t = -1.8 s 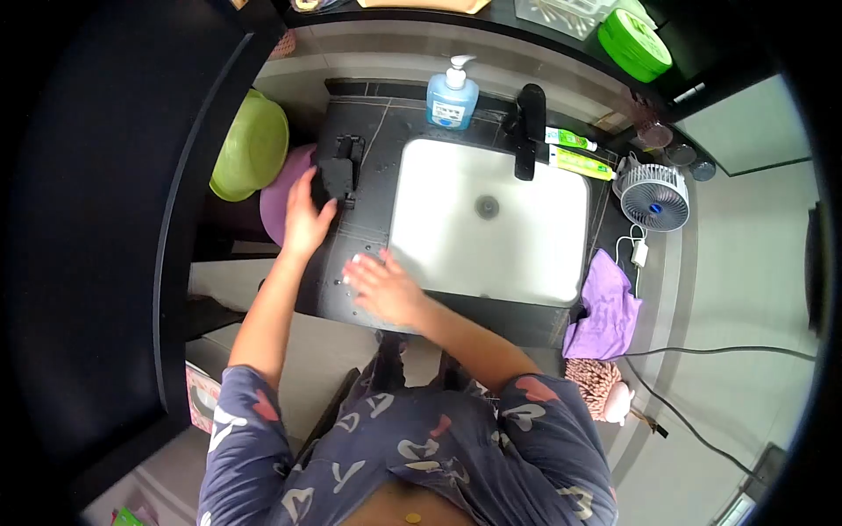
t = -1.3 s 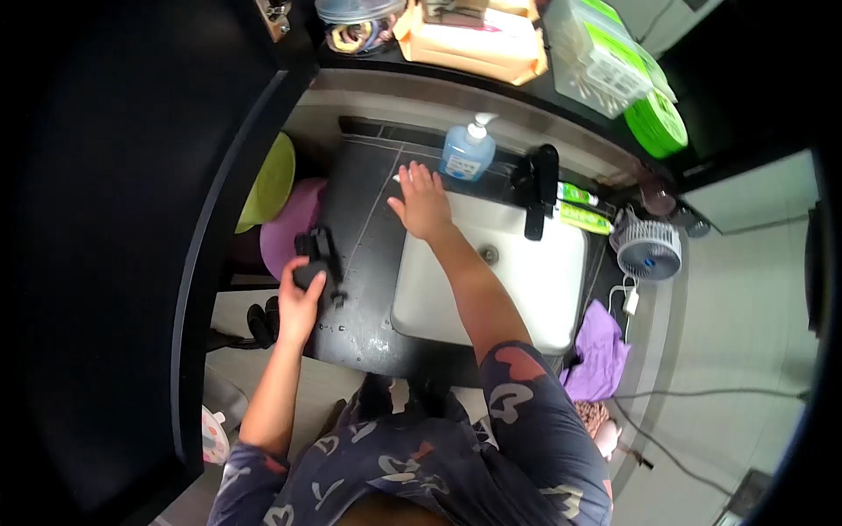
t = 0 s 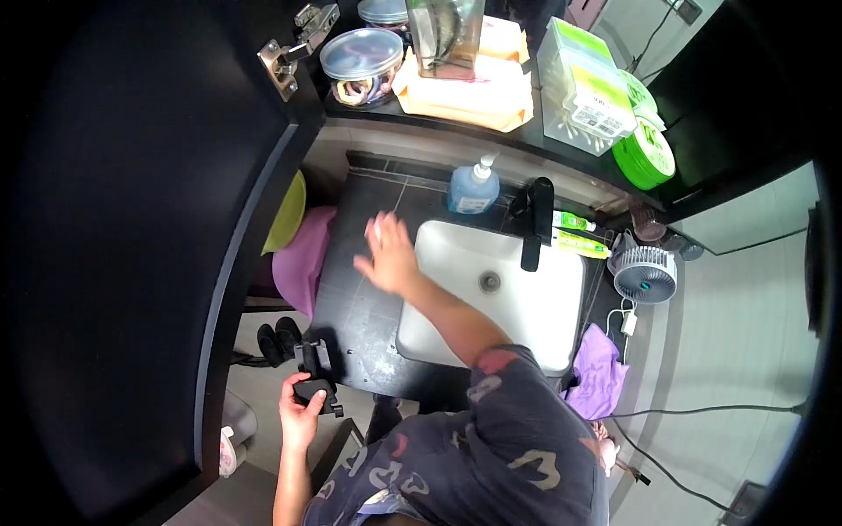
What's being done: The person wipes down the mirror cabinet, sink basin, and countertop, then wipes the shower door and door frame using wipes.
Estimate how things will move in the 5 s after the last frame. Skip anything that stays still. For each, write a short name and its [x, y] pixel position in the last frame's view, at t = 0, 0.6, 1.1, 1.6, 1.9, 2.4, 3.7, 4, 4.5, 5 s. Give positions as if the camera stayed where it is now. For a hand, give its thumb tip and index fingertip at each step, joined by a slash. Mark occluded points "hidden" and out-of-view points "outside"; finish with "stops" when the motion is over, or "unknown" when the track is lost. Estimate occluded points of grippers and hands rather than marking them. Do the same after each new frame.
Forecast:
white wipe: [378, 230] [387, 217] [387, 346] [255, 149] [201, 332] [153, 257] hidden hidden hidden hidden
black phone holder: [316, 377] [323, 373] [343, 326] [353, 317] stops
black mirror cabinet door: [138, 243] [138, 243] [138, 243] [59, 265] [50, 338] [25, 294] hidden hidden hidden hidden
left hand: [325, 391]/[309, 376] [327, 390]/[319, 376] [339, 339]/[332, 327] [151, 457]/[147, 415] [169, 516]/[141, 444] [171, 493]/[151, 430] [179, 501]/[155, 424] [171, 501]/[148, 427] [167, 492]/[150, 425] [180, 500]/[156, 435]
right hand: [359, 261]/[374, 223] [377, 244]/[387, 212] [400, 350]/[388, 341] [256, 171]/[254, 151] [214, 348]/[210, 336] [155, 232]/[162, 213] unknown

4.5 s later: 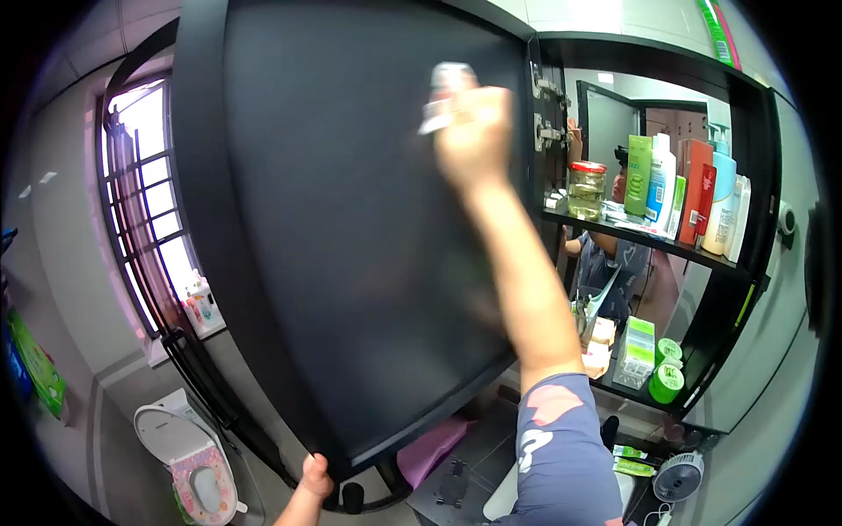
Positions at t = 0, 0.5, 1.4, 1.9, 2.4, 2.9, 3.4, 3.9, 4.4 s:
white wipe: [445, 92] [331, 20] [509, 24] [485, 87] [416, 263] [329, 491] [299, 456] [312, 478] [373, 523]
black mirror cabinet door: [362, 217] [365, 225] [375, 200] [364, 231] [440, 244] [510, 280] [447, 314] [437, 313] [431, 363]
left hand: [313, 458]/[326, 427] [327, 467]/[340, 432] [327, 458]/[341, 429] [324, 461]/[345, 430] [361, 514]/[382, 463] [367, 524]/[387, 465] [308, 470]/[340, 441] [313, 472]/[355, 454] [314, 486]/[360, 459]
right hand: [449, 96]/[447, 102] [314, 19]/outside [505, 12]/[511, 10] outside unknown

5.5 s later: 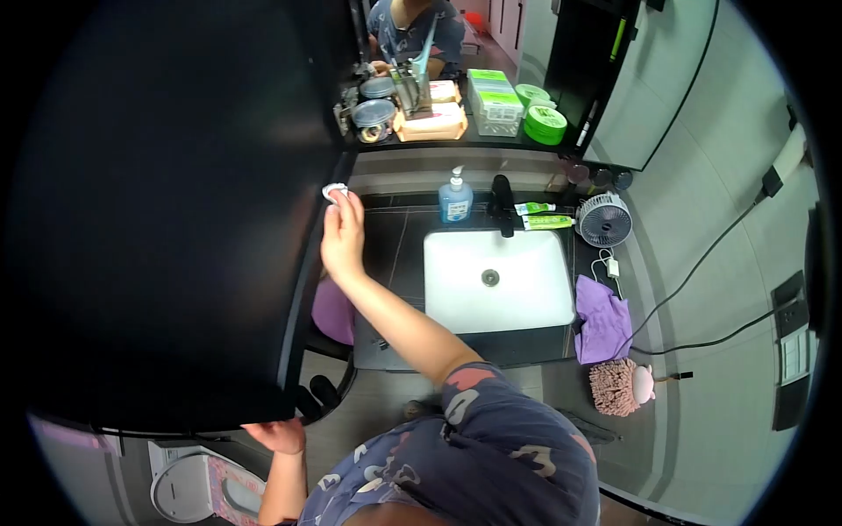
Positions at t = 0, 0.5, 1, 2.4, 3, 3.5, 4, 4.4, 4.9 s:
white wipe: [334, 192] [362, 277] [515, 145] [424, 154] [476, 319] [549, 318] [535, 291] [568, 331] [567, 350]
black mirror cabinet door: [178, 210] [208, 192] [220, 196] [205, 233] [246, 190] stops
left hand: [242, 427]/[241, 387] [240, 429]/[240, 389] [298, 373]/[312, 349] [253, 416]/[260, 397] [471, 321]/[473, 299] [534, 308]/[532, 304] [515, 274]/[518, 273] [553, 316]/[553, 318] [556, 340]/[554, 339]
right hand: [331, 207]/[334, 192] [370, 281]/[364, 261] [485, 159]/[511, 142] [429, 149]/[430, 144] [473, 320]/[474, 306] [561, 311]/[555, 307] [563, 279]/[556, 280] [589, 320]/[587, 319] [589, 347]/[594, 344]

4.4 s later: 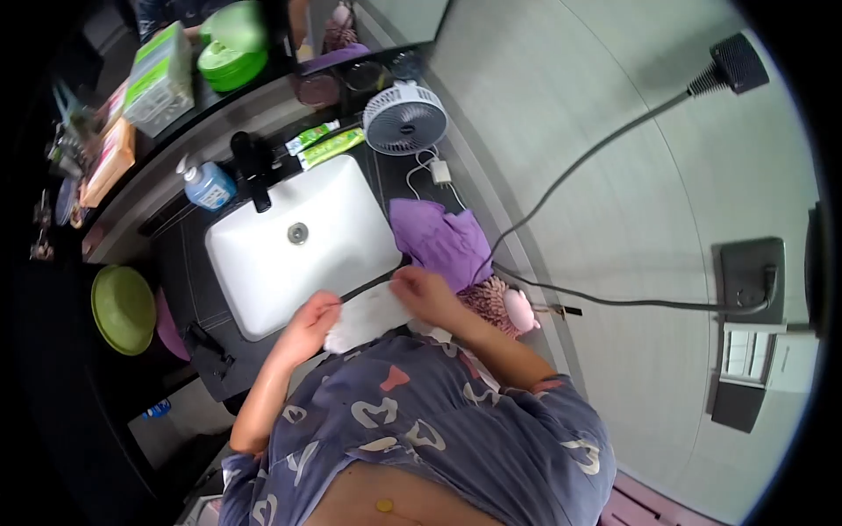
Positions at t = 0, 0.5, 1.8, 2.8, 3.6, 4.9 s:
white wipe: [367, 317] [392, 316] [233, 162] [176, 245] [166, 233] [177, 239]
blue soap pump bottle: [208, 185] [208, 185] [208, 185] [208, 185] [243, 247] [193, 219]
purple cloth: [442, 242] [442, 242] [456, 224] [445, 221] stops
left hand: [337, 310]/[340, 308] [374, 309]/[374, 305] [283, 187]/[262, 170] [163, 245]/[160, 236] [196, 211]/[174, 215] [215, 255]/[198, 238]
right hand: [394, 290]/[395, 284] [421, 303]/[427, 296] [410, 233]/[417, 214] [366, 216]/[371, 198] [235, 266]/[239, 217] [183, 242]/[185, 191]

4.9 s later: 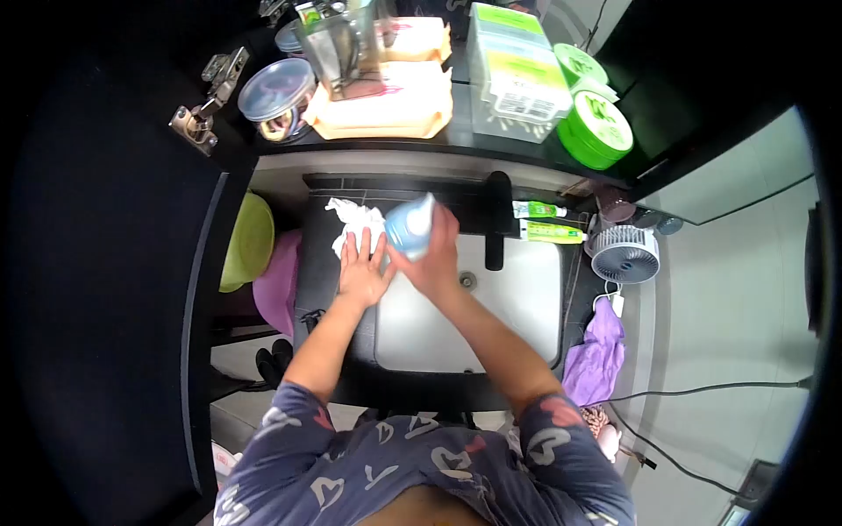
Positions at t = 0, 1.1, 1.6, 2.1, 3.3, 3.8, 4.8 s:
white wipe: [357, 222] [390, 234] [447, 207] [507, 211] [530, 218] [556, 221] [524, 223]
blue soap pump bottle: [410, 227] [366, 195] stops
pair of green toothpaste tubes: [546, 224] [534, 221] [544, 242] [564, 358] [560, 356] stops
left hand: [394, 267]/[381, 236] [404, 258]/[398, 259] [493, 253]/[482, 221] [552, 228]/[526, 204] [539, 231]/[528, 206] [588, 260]/[580, 230] [522, 240]/[520, 209]
right hand: [393, 248]/[435, 202] [550, 226]/[547, 206] [551, 257]/[560, 247] [552, 357]/[559, 349] stops

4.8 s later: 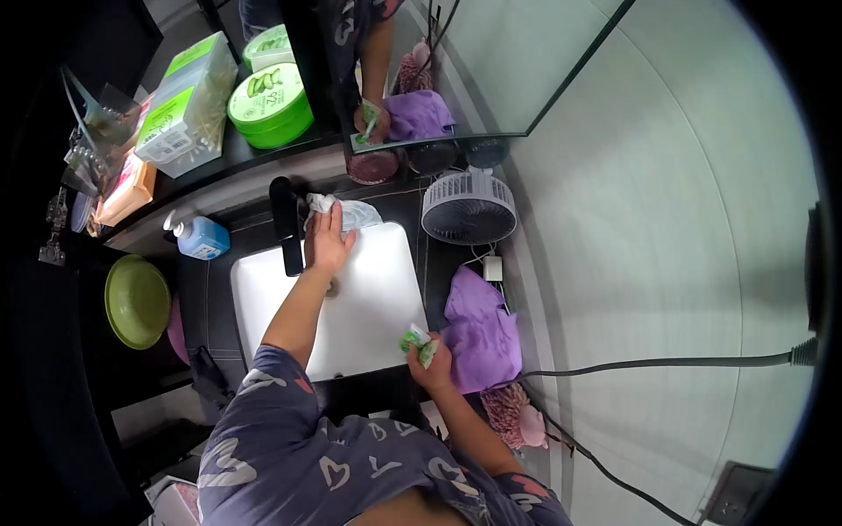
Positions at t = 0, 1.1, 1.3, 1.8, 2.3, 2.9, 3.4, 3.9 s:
white wipe: [345, 213] [271, 258] [235, 194] [280, 207] [239, 357] [286, 383] [309, 298] [356, 279]
pair of green toothpaste tubes: [420, 345] [420, 340] [419, 340] [353, 241] [339, 207] [348, 204] stops
left hand: [348, 231]/[335, 201] [285, 285]/[288, 268] [265, 209]/[263, 185] [278, 257]/[286, 244] [241, 360]/[236, 344] [261, 373]/[268, 367] [274, 381]/[268, 370] [273, 382]/[269, 373]
right hand: [409, 346]/[421, 336] [410, 344]/[420, 336] [409, 344]/[420, 337] [364, 248]/[365, 228] [338, 227]/[348, 185] [301, 374]/[308, 369] [288, 336]/[292, 304] [359, 293]/[355, 283]

